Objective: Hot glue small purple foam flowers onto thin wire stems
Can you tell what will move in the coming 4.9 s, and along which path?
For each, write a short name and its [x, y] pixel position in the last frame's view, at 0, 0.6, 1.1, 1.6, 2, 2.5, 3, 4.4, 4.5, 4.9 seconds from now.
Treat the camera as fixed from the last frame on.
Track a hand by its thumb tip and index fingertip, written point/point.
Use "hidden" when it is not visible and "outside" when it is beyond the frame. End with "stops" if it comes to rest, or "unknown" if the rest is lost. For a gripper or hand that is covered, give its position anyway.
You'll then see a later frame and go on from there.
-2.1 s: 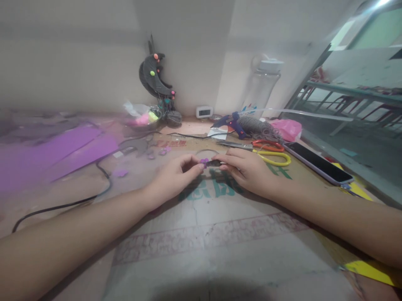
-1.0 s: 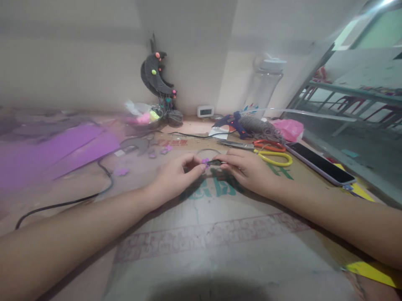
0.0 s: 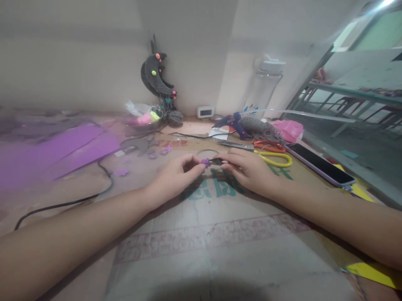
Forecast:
pink thread snips: [221, 164] [221, 164] [222, 165] [222, 164] [222, 164] [222, 158] [226, 177] stops
blue hot glue gun: [232, 122] [232, 122] [232, 122] [232, 122] [232, 122] [232, 122] [232, 122] [250, 155] [248, 158] [246, 164]
right hand: [222, 165]/[213, 159] [222, 165]/[213, 159] [222, 165]/[213, 160] [222, 165]/[213, 158] [223, 164]/[213, 159] [223, 158]/[215, 146] [233, 143]/[232, 143] [238, 164]/[236, 166] [238, 166]/[235, 168] [235, 171]/[239, 174]

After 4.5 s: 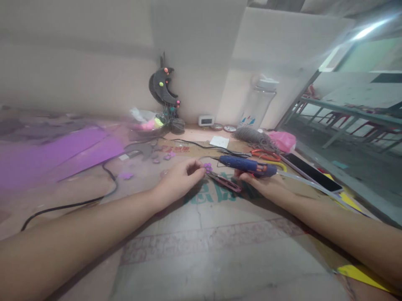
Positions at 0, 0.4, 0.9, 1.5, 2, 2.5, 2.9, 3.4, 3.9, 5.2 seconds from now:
right hand: [238, 173]/[235, 175] [235, 178]/[239, 180] [235, 180]/[240, 183] [235, 179]/[241, 183] [236, 180]/[241, 183] [236, 178]/[241, 182] [237, 178]/[240, 181] stops

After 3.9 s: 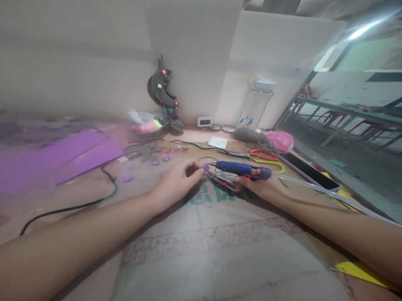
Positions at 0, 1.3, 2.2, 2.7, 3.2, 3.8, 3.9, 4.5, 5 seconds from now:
small purple foam flower on wire stem: [205, 167] [205, 166] [205, 166] [198, 160] [196, 157] [203, 162] [204, 164] stops
blue hot glue gun: [242, 169] [242, 170] [255, 138] [231, 132] stops
left hand: [205, 170]/[203, 175] [204, 169]/[202, 175] [204, 169]/[201, 175] [198, 162]/[196, 168] [197, 159]/[194, 165] [201, 166]/[199, 171] [203, 167]/[200, 172] [205, 169]/[205, 175] [205, 166]/[202, 171]
right hand: [234, 179]/[238, 180] [234, 179]/[237, 179] [245, 147]/[242, 150] [230, 135]/[232, 138] [229, 150]/[227, 144] [216, 148]/[214, 149] [219, 151]/[218, 148] [208, 168]/[209, 168] [216, 162]/[217, 160]

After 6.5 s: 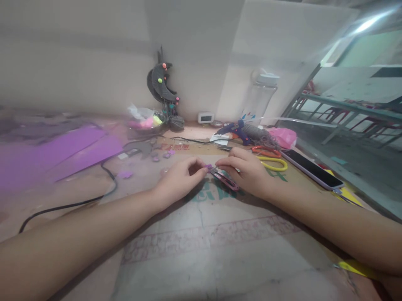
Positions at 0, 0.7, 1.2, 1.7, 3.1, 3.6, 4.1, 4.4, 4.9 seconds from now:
right hand: [222, 164]/[217, 166] [221, 169]/[214, 170] [223, 157]/[224, 162] [219, 164]/[219, 167] [214, 167]/[214, 169] [214, 169]/[213, 170] [217, 166]/[213, 165] [215, 168]/[210, 163] [210, 168]/[213, 170]

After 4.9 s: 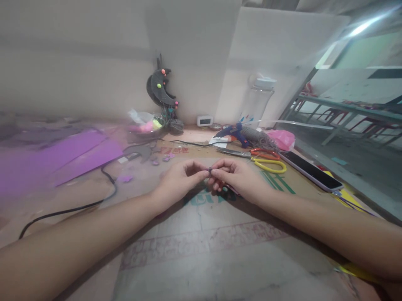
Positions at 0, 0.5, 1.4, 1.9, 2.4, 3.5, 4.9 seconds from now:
small purple foam flower on wire stem: [210, 171] [210, 172] [209, 169] [210, 168] [203, 162] [207, 170] [210, 173]
pink thread snips: [230, 187] [230, 187] [230, 187] [230, 187] [230, 187] [220, 171] [221, 172]
left hand: [210, 172]/[209, 174] [211, 172]/[209, 176] [208, 169]/[206, 175] [209, 170]/[208, 175] [203, 166]/[199, 172] [205, 173]/[202, 179] [207, 176]/[205, 181]
right hand: [209, 171]/[212, 173] [209, 174]/[212, 177] [212, 169]/[214, 176] [210, 170]/[212, 173] [224, 168]/[228, 169] [223, 173]/[215, 164] [223, 174]/[215, 165]

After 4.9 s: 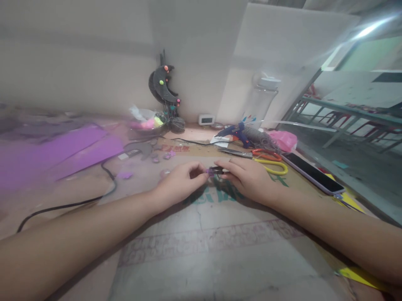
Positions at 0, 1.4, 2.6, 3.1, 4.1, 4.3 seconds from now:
pink thread snips: [222, 171] [212, 199] stops
right hand: [224, 173]/[216, 164] [218, 168]/[219, 174] [218, 172]/[213, 175] [215, 175]/[215, 181] [217, 172]/[217, 178] [217, 173]/[216, 178]

